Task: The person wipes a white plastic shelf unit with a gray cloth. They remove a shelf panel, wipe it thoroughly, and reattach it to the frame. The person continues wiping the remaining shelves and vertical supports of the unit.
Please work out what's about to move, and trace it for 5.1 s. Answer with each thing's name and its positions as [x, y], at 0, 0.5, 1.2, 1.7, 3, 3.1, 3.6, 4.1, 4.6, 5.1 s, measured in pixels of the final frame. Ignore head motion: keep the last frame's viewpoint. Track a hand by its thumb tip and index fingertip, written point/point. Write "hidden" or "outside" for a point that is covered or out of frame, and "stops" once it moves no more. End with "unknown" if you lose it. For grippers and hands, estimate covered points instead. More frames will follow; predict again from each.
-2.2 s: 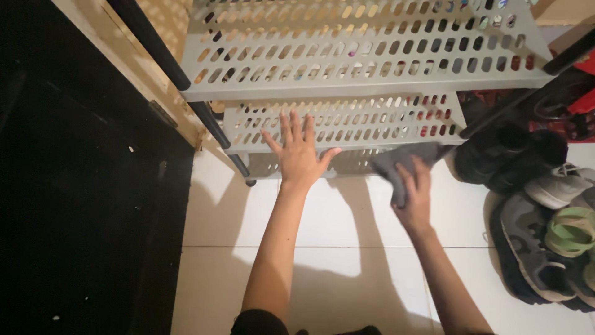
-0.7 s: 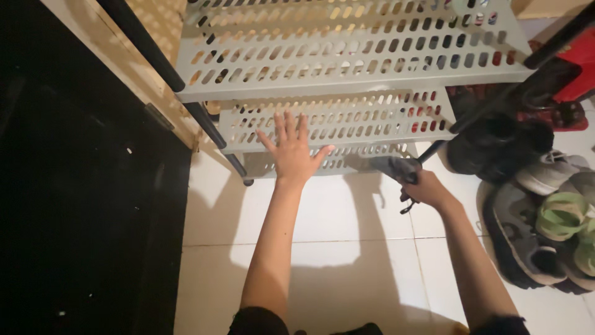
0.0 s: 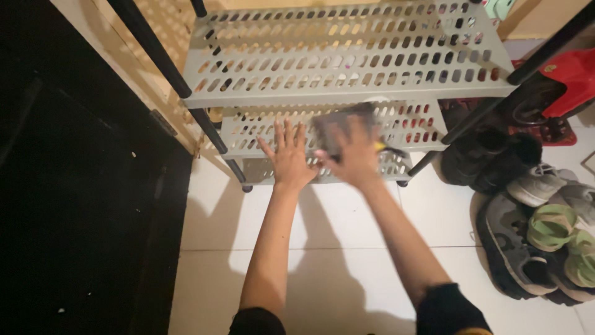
gray cloth with yellow patch: [346, 130] [404, 121] [244, 133] [224, 129] [335, 119] [330, 122] [243, 125] [325, 117] [400, 109] [304, 126]
left hand: [318, 165]/[299, 125] [235, 172]/[236, 154] [227, 158]/[228, 143] [228, 157]/[229, 152] [229, 153]/[225, 141] [233, 149]/[220, 136] [229, 147]/[223, 136] [227, 147]/[220, 138] [230, 148]/[224, 141] [235, 150]/[229, 146]
right hand: [319, 158]/[335, 127] [390, 142]/[394, 123] [243, 141]/[244, 114] [214, 138]/[221, 122] [333, 140]/[332, 114] [319, 135]/[322, 113] [233, 136]/[236, 120] [291, 109]/[294, 92] [388, 102]/[393, 84] [298, 154]/[297, 127]

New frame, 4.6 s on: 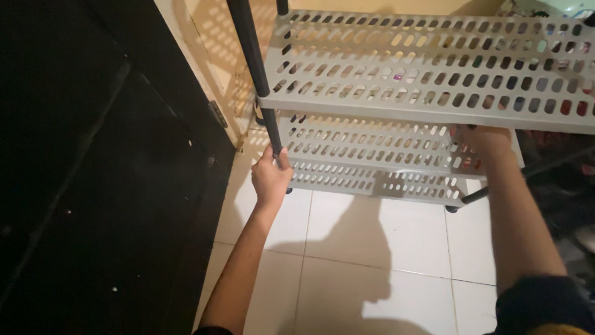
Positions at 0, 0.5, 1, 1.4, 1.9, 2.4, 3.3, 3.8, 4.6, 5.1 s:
gray cloth with yellow patch: [470, 131] [364, 138] [354, 194] [367, 175] [310, 178] [310, 179] [308, 183] [300, 192] [336, 183] [448, 186]
left hand: [285, 151]/[278, 143] [288, 153]/[281, 148] [293, 155]/[283, 145] [289, 154]/[284, 150] [287, 154]/[283, 150] [290, 154]/[285, 151] [293, 155]/[284, 149] [299, 161]/[283, 143] [293, 156]/[285, 153] [297, 153]/[282, 149]
right hand: [458, 122]/[467, 103] [353, 167]/[357, 138] [361, 211]/[351, 196] [354, 178]/[372, 156] [318, 190]/[307, 171] [309, 167]/[304, 147] [328, 172]/[307, 172] [288, 179]/[284, 172] [354, 199]/[339, 186] [439, 205]/[447, 188]

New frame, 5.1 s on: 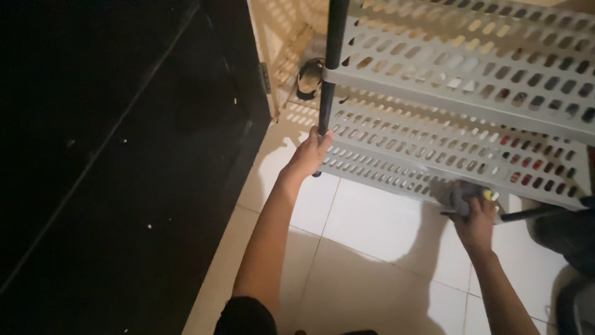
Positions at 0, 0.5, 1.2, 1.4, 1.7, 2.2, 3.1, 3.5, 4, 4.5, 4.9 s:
gray cloth with yellow patch: [466, 198] [379, 141] [556, 176] [548, 175] [492, 156] [545, 167] [398, 132] [540, 161] [465, 138] [399, 128] [492, 146]
left hand: [331, 133]/[315, 127] [323, 136]/[313, 131] [325, 130]/[318, 128] [336, 126]/[324, 113] [352, 112]/[337, 100] [353, 119]/[341, 106] [344, 117]/[331, 101] [345, 116]/[335, 99] stops
right hand: [453, 214]/[465, 199] [378, 174]/[376, 148] [534, 180]/[548, 162] [528, 174]/[546, 156] [469, 170]/[480, 148] [526, 156]/[555, 139] [391, 153]/[389, 132] [528, 150]/[541, 140] [453, 145]/[463, 125] [392, 150]/[393, 123] [475, 143]/[492, 123]

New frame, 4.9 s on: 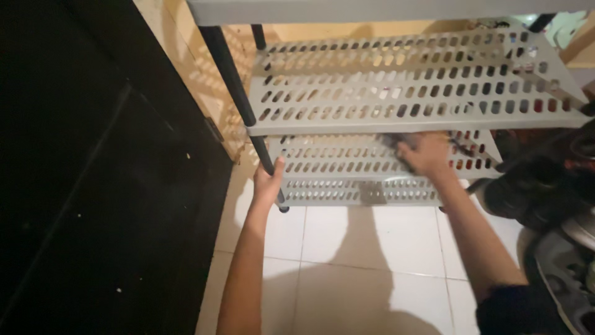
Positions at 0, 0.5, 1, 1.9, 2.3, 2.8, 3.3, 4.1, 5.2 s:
gray cloth with yellow patch: [414, 146] [341, 145] [343, 154] [269, 131] [310, 69] [280, 66] [269, 101] [429, 79] [495, 72]
left hand: [282, 159]/[269, 148] [279, 161]/[272, 155] [275, 163]/[271, 155] [279, 167]/[276, 163] [275, 168]/[273, 164] [274, 166]/[267, 155] [276, 171]/[273, 166] [324, 152]/[296, 132] [354, 146]/[339, 128]
right hand: [399, 148]/[406, 127] [330, 136]/[336, 117] [346, 177]/[338, 153] [285, 155]/[257, 121] [309, 74]/[296, 68] [277, 81]/[267, 60] [279, 124]/[262, 103] [423, 100]/[420, 74] [475, 85]/[491, 55]

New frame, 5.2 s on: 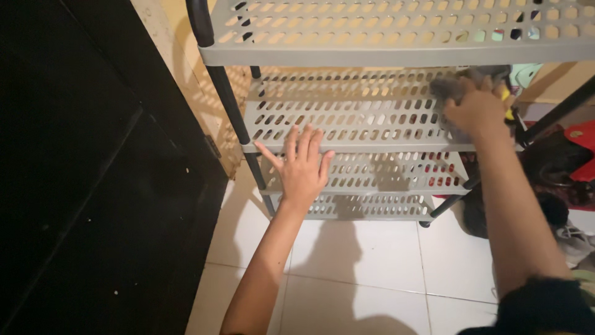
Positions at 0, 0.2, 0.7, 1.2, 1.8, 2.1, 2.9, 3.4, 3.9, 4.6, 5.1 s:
gray cloth with yellow patch: [468, 91] [417, 89] [385, 84] [391, 77] [331, 93] [445, 92] [453, 166] [377, 176] [374, 171] [373, 167] [435, 162]
right hand: [450, 102]/[464, 76] [395, 101]/[400, 77] [372, 93]/[372, 74] [370, 80]/[387, 54] [328, 109]/[323, 89] [428, 100]/[433, 80] [436, 188]/[446, 165] [370, 201]/[370, 176] [371, 188]/[374, 165] [356, 169]/[365, 151] [416, 154]/[436, 138]

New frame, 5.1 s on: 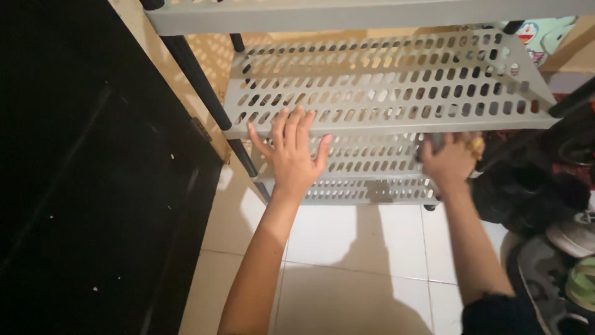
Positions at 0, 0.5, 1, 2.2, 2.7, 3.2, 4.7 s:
gray cloth with yellow patch: [444, 147] [392, 147] [339, 148] [275, 167] [270, 156] [332, 156] [411, 212]
left hand: [327, 135]/[311, 117] [328, 138]/[314, 119] [319, 138]/[312, 116] [250, 168]/[240, 156] [248, 165]/[244, 153] [256, 164]/[256, 162] [263, 162]/[263, 180]
right hand: [424, 138]/[448, 121] [358, 120]/[370, 103] [310, 161]/[309, 135] [274, 182]/[263, 159] [261, 155]/[262, 137] [325, 146]/[326, 127] [387, 211]/[407, 195]

